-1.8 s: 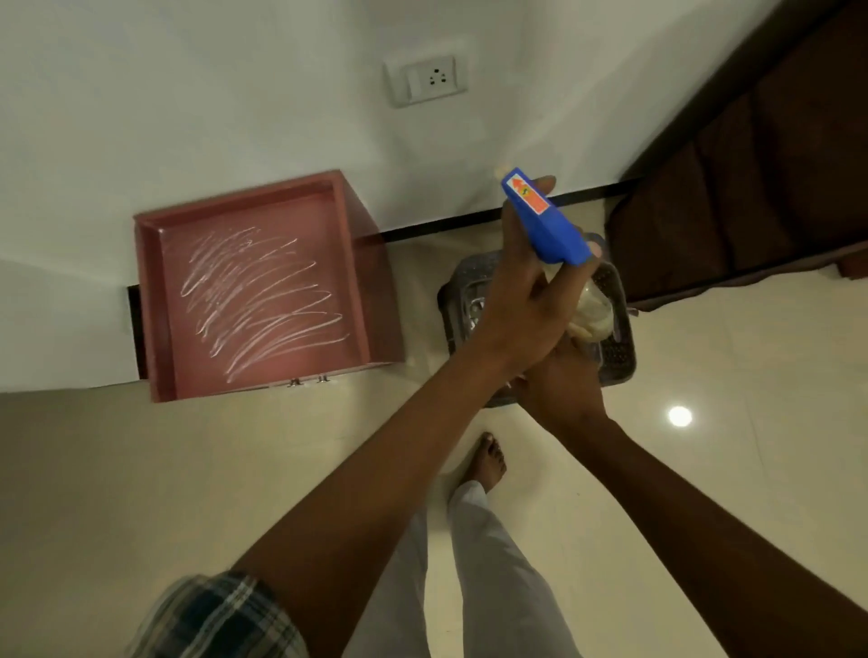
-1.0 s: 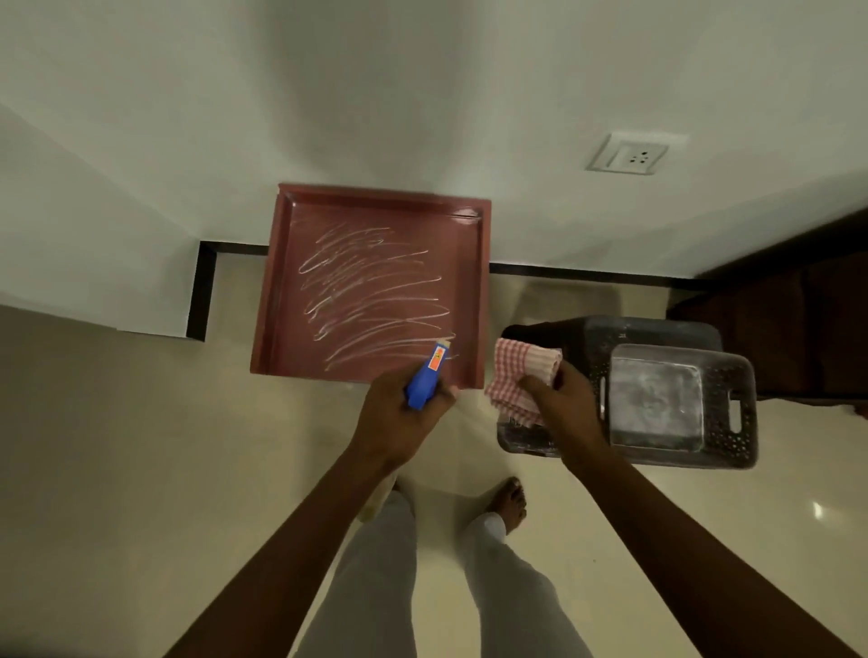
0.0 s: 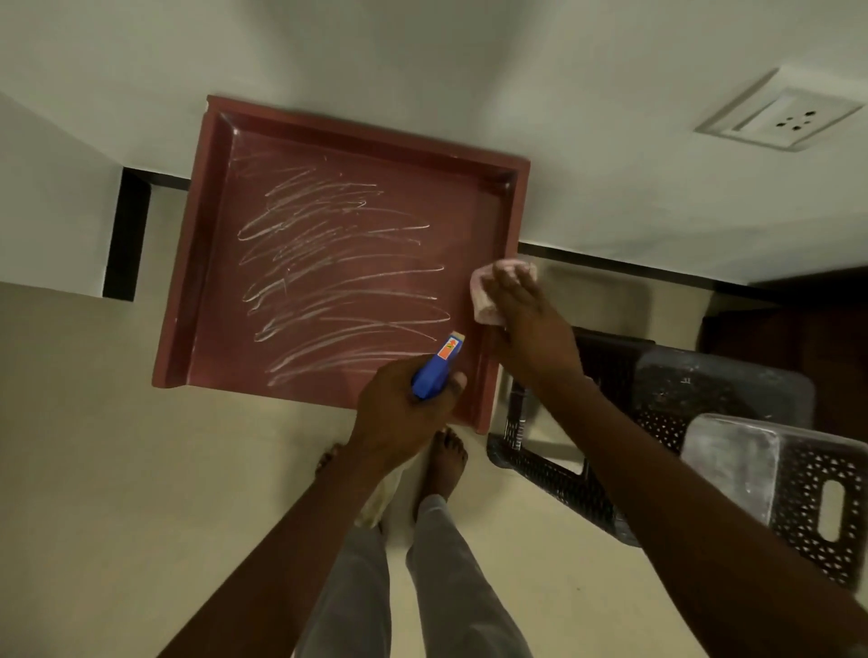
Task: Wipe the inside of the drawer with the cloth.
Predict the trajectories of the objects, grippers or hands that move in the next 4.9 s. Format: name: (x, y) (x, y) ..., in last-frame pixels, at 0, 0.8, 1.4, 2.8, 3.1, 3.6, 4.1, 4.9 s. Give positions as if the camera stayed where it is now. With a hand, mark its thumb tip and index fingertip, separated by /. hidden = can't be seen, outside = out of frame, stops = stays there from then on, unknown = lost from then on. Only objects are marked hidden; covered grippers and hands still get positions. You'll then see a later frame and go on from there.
spray bottle with blue nozzle: (431, 377) (431, 348) (423, 347) (409, 306) (397, 302) (360, 272) (334, 259) (328, 246)
red and white checkered cloth: (496, 288) (496, 237) (496, 239) (463, 301) (459, 265) (390, 253) (449, 194) (468, 201)
left hand: (463, 373)/(443, 392) (459, 343)/(442, 365) (447, 346)/(428, 367) (436, 306)/(418, 324) (422, 306)/(401, 324) (388, 272)/(371, 289) (361, 261)/(335, 284) (355, 247)/(330, 271)
right hand: (490, 325)/(490, 274) (509, 264)/(501, 212) (495, 269)/(492, 238) (437, 344)/(427, 292) (452, 308)/(465, 246) (382, 306)/(372, 267) (424, 224)/(443, 175) (425, 228)/(453, 184)

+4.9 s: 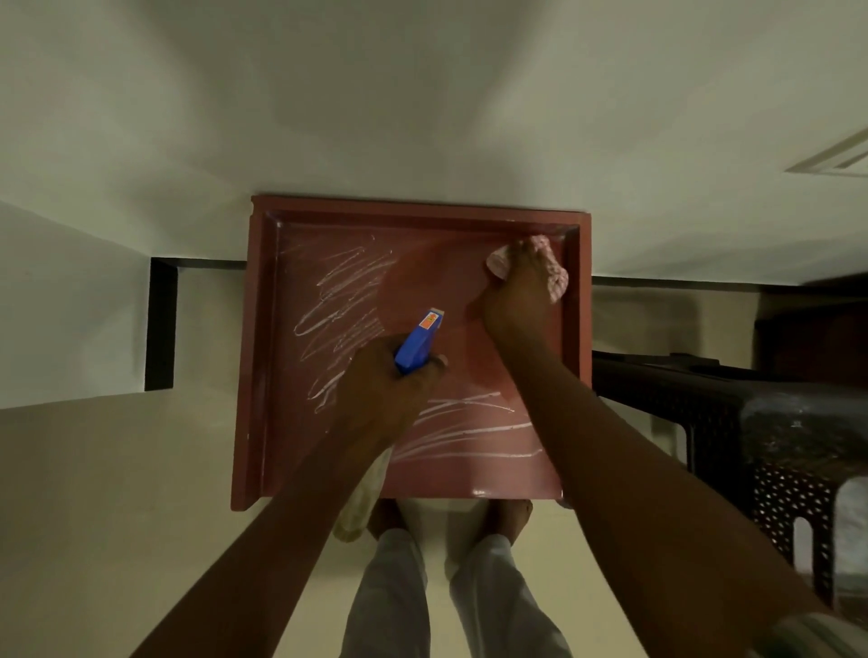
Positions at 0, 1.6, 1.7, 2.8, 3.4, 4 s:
spray bottle with blue nozzle: (414, 351) (411, 324) (407, 322) (427, 317) (441, 315) (419, 353)
red and white checkered cloth: (532, 265) (454, 230) (516, 235) (515, 251) (603, 231) (523, 251)
left hand: (446, 352)/(416, 376) (443, 325)/(421, 347) (442, 324)/(419, 348) (456, 316)/(425, 345) (465, 317)/(438, 348) (456, 347)/(425, 376)
right hand: (488, 298)/(512, 248) (489, 247)/(496, 223) (523, 242)/(529, 235) (527, 266)/(538, 251) (628, 245)/(629, 218) (513, 285)/(504, 250)

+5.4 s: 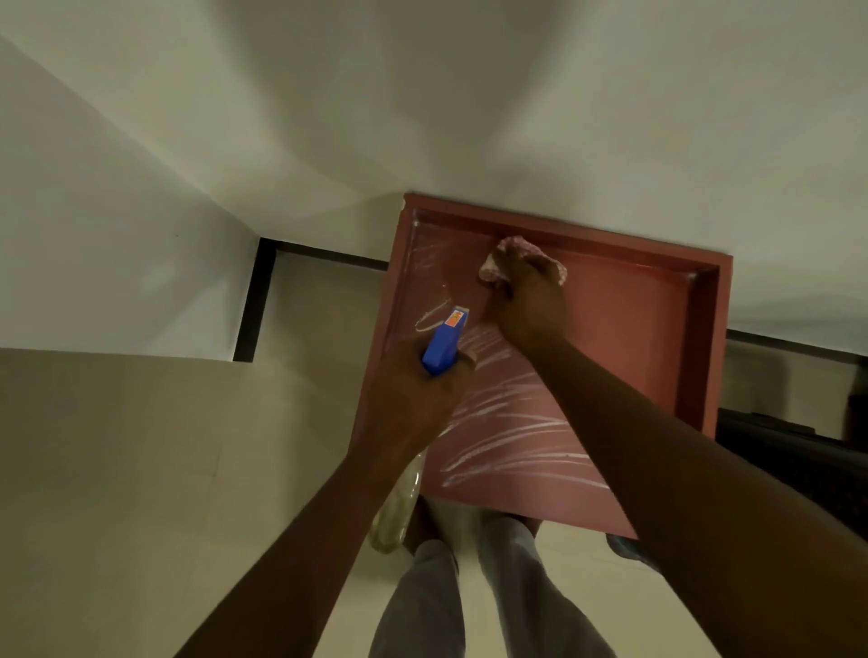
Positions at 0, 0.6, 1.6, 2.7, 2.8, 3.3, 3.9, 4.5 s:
spray bottle with blue nozzle: (442, 349) (407, 344) (393, 318) (397, 317) (390, 319) (377, 325) (354, 379) (346, 407)
red and white checkered cloth: (521, 259) (436, 287) (421, 229) (476, 221) (455, 215) (377, 285) (400, 235) (374, 345)
left hand: (467, 353)/(449, 372) (441, 342)/(420, 363) (420, 317)/(405, 340) (426, 312)/(411, 341) (417, 317)/(403, 349) (407, 320)/(394, 347) (379, 373)/(370, 396) (377, 402)/(365, 428)
right hand: (505, 282)/(501, 247) (450, 331)/(422, 323) (441, 239)/(431, 222) (482, 239)/(474, 212) (461, 233)/(451, 210) (400, 302)/(394, 286) (404, 249)/(393, 229) (387, 347)/(366, 332)

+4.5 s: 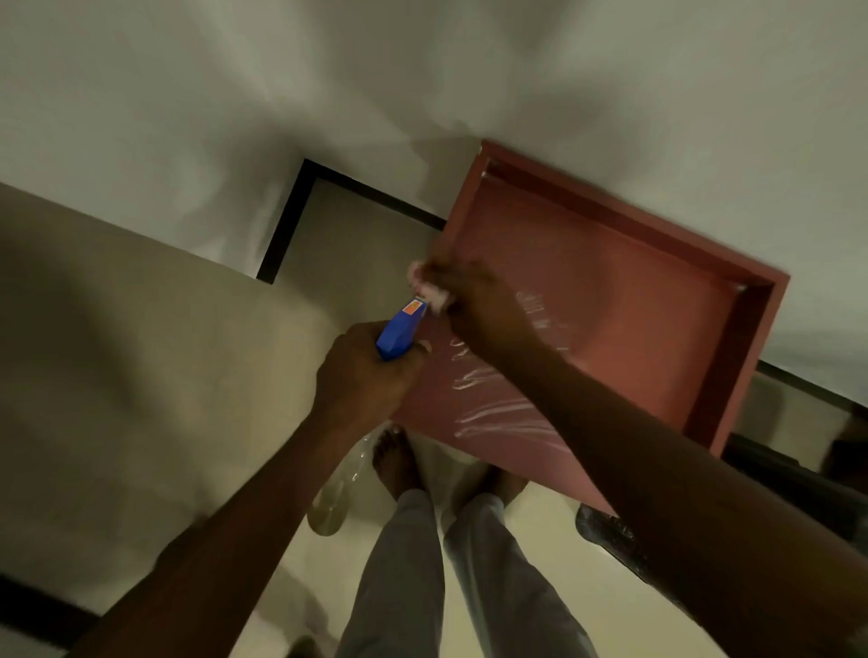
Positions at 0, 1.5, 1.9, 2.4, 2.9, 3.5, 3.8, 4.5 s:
spray bottle with blue nozzle: (397, 336) (397, 456) (395, 439) (387, 416) (395, 402) (414, 379) (425, 353) (470, 278)
red and white checkered cloth: (426, 285) (436, 390) (467, 261) (417, 386) (436, 325) (486, 200) (471, 259) (527, 203)
left hand: (431, 337)/(408, 361) (424, 458)/(407, 473) (426, 439)/(404, 452) (411, 424)/(395, 442) (422, 406)/(405, 423) (447, 381)/(420, 398) (455, 358)/(429, 375) (492, 276)/(478, 300)
right hand: (439, 289)/(419, 271) (452, 418)/(421, 392) (462, 252)/(471, 258) (422, 389)/(420, 403) (442, 327)/(432, 327) (491, 204)/(487, 192) (471, 262)/(464, 256) (525, 219)/(522, 193)

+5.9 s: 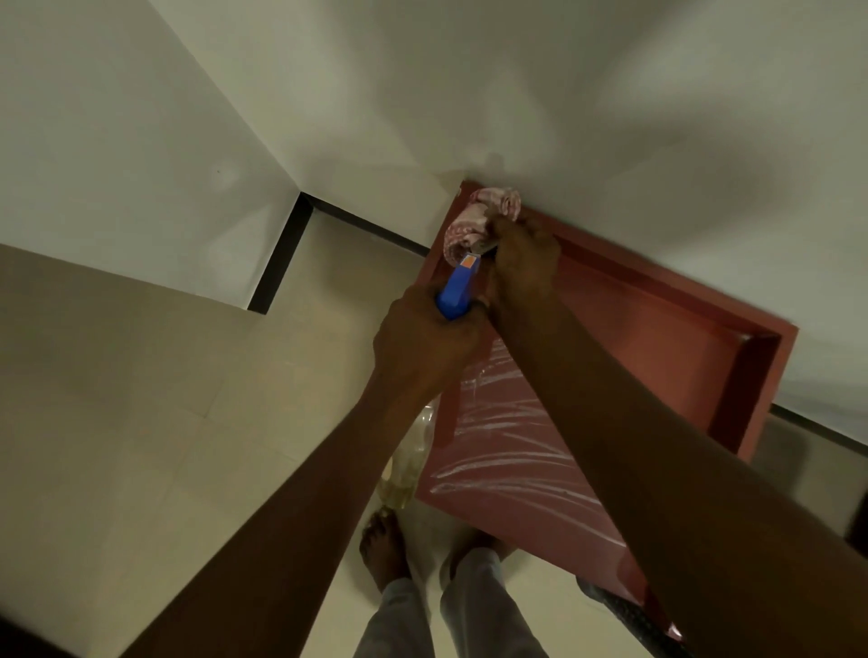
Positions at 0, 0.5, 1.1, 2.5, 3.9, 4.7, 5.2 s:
spray bottle with blue nozzle: (456, 293) (460, 295) (408, 332) (451, 456) (528, 541) (520, 589) (534, 608)
red and white checkered cloth: (477, 221) (463, 254) (460, 243) (481, 475) (592, 446) (619, 486) (621, 564)
left hand: (486, 296)/(467, 311) (487, 293)/(468, 315) (433, 340)/(423, 355) (475, 465)/(449, 485) (560, 559)/(527, 561) (553, 610)/(516, 607) (565, 628)/(525, 628)
right hand: (491, 228)/(487, 220) (477, 271)/(470, 265) (465, 256)/(464, 234) (479, 531)/(445, 495) (569, 472)/(583, 423) (588, 512)/(622, 464) (595, 610)/(625, 554)

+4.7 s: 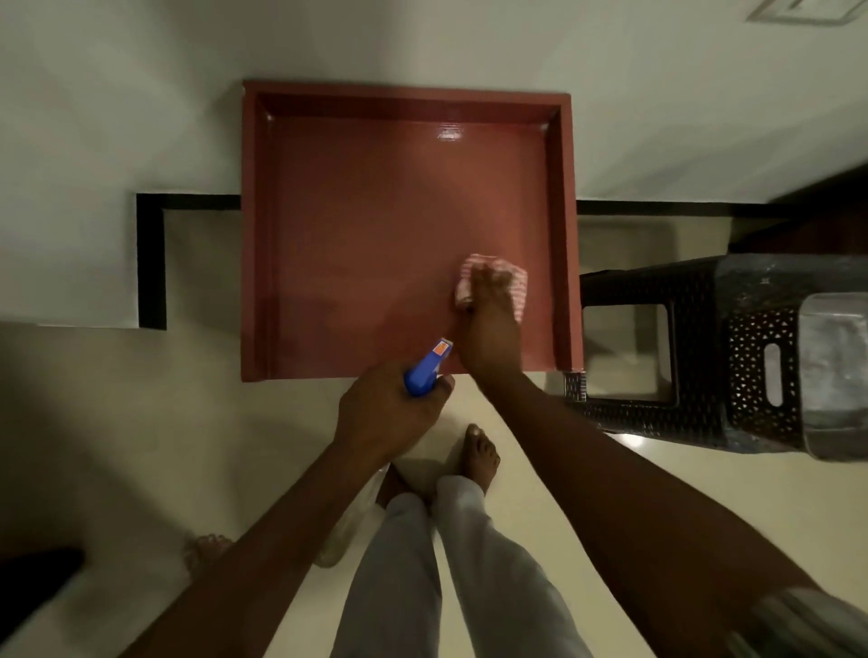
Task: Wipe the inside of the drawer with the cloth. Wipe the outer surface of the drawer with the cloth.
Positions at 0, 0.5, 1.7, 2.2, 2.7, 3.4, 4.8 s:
spray bottle with blue nozzle: (423, 374) (443, 386) (485, 377) (416, 406) (340, 448) (322, 477) (462, 467)
red and white checkered cloth: (491, 282) (520, 343) (524, 306) (471, 362) (377, 345) (422, 373) (501, 362)
left hand: (451, 373)/(429, 392) (470, 386)/(445, 405) (510, 379)/(484, 396) (437, 399)/(428, 426) (365, 434)/(360, 459) (348, 468)/(343, 488) (481, 463)/(471, 486)
right hand: (478, 316)/(485, 264) (518, 389)/(519, 332) (505, 332)/(529, 289) (482, 403)/(456, 365) (370, 372)/(363, 329) (454, 405)/(408, 376) (523, 384)/(497, 377)

